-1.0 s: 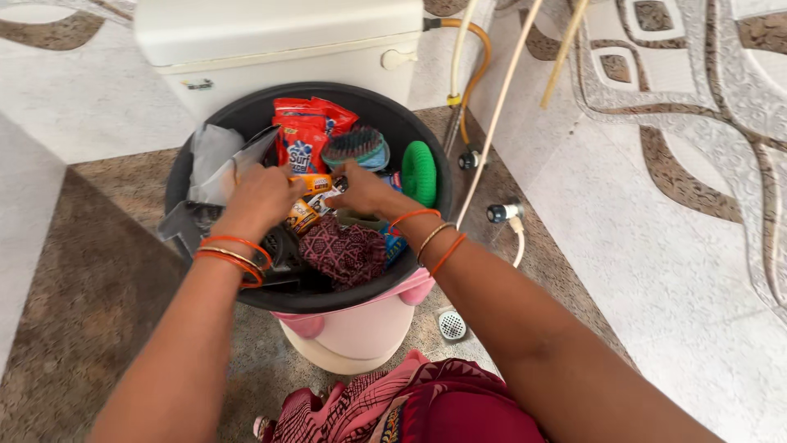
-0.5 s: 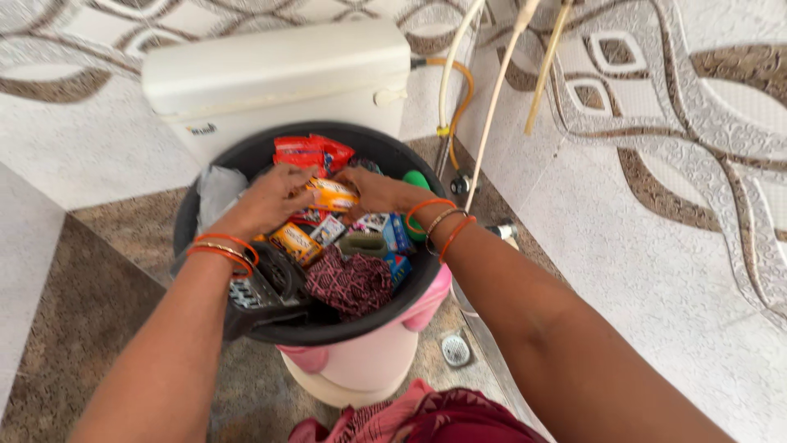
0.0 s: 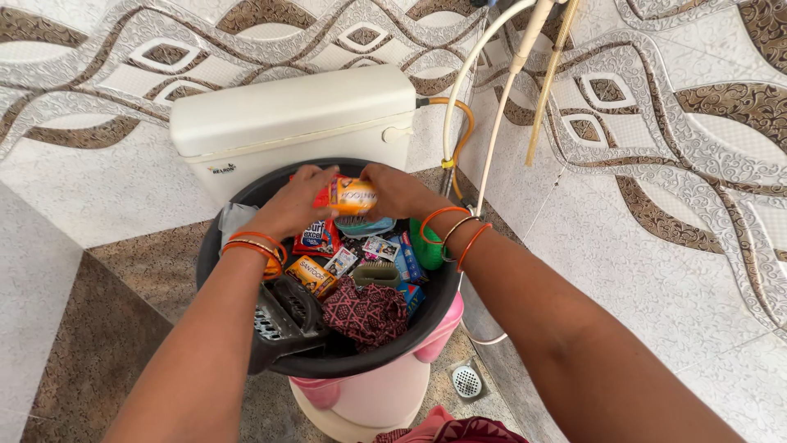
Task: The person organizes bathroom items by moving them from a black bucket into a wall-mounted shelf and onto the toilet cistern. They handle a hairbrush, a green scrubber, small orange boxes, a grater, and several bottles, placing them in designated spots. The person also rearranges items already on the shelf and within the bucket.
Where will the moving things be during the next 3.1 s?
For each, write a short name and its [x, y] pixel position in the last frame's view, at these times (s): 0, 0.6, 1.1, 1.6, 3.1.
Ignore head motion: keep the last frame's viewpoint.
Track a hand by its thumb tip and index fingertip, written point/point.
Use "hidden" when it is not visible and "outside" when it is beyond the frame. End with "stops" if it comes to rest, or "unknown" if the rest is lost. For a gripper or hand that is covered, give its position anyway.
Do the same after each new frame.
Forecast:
orange Santoor soap box: [352, 194] [353, 187] [341, 223] [337, 242] [289, 205]
olive green scrub brush: [375, 274] [375, 274] [375, 274] [372, 273] [337, 188]
left hand: [333, 216]/[332, 170] [337, 209]/[342, 162] [328, 246]/[326, 215] [320, 265]/[321, 232] [285, 214]/[272, 193]
right hand: [370, 222]/[365, 179] [373, 208]/[363, 168] [354, 246]/[353, 206] [386, 265]/[388, 264] [350, 190]/[349, 175]

